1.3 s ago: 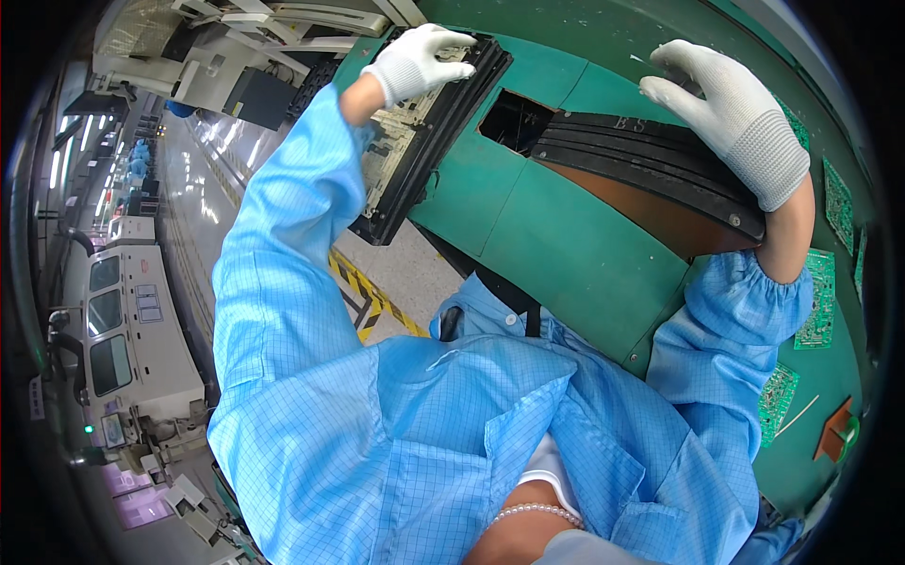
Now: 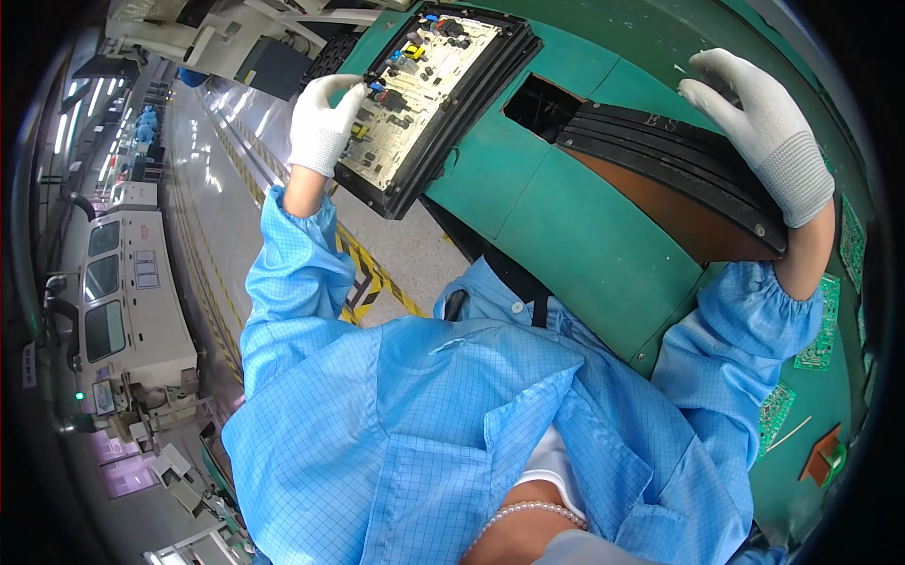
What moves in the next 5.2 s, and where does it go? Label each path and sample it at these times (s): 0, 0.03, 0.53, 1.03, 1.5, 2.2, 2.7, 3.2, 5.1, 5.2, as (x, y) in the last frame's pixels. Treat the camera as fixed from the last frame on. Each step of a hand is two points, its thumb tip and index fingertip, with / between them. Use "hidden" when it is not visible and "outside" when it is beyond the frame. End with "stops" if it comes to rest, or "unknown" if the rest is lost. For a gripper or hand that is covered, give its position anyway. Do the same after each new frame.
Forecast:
large green and cream circuit board: (413, 96) (413, 96) (413, 96) (415, 96) (417, 98) (345, 58) (518, 110) (574, 102) (684, 109) (698, 106)
left hand: (363, 89)/(356, 79) (365, 92)/(357, 82) (398, 103)/(382, 88) (395, 103)/(379, 83) (394, 102)/(377, 81) (322, 74)/(347, 50) (521, 198)/(538, 155) (520, 130)/(532, 86) (625, 88)/(639, 67) (641, 93)/(653, 75)
right hand: (691, 87)/(703, 64) (691, 87)/(702, 62) (691, 87)/(702, 65) (691, 86)/(702, 65) (691, 87)/(701, 64) (689, 88)/(700, 66) (701, 70)/(707, 47) (735, 48)/(726, 29) unknown

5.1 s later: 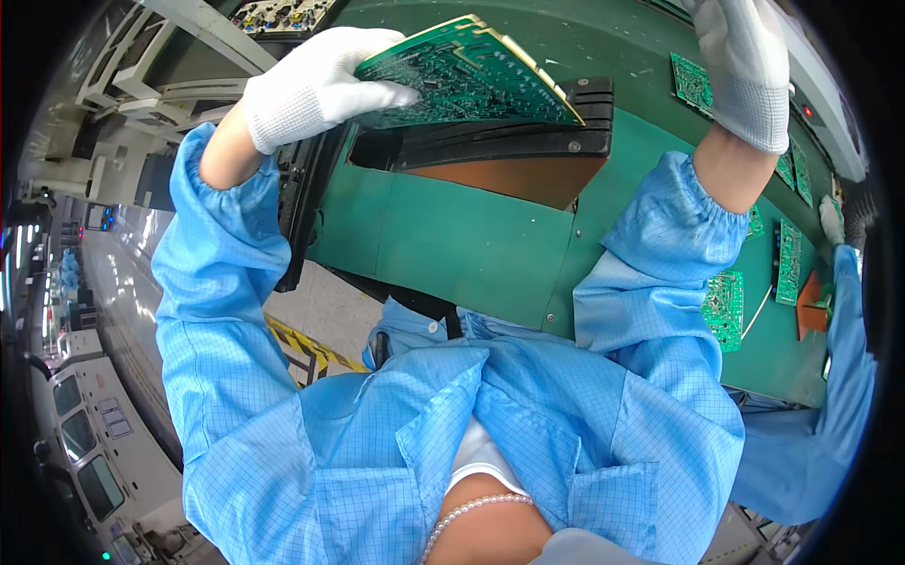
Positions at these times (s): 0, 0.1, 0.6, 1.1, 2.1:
large green and cream circuit board: (460, 85) (475, 75) (475, 78) (479, 76) (275, 83)
left hand: (407, 96)/(420, 71) (425, 92)/(437, 70) (433, 89)/(442, 73) (443, 100)/(444, 71) (185, 122)/(199, 88)

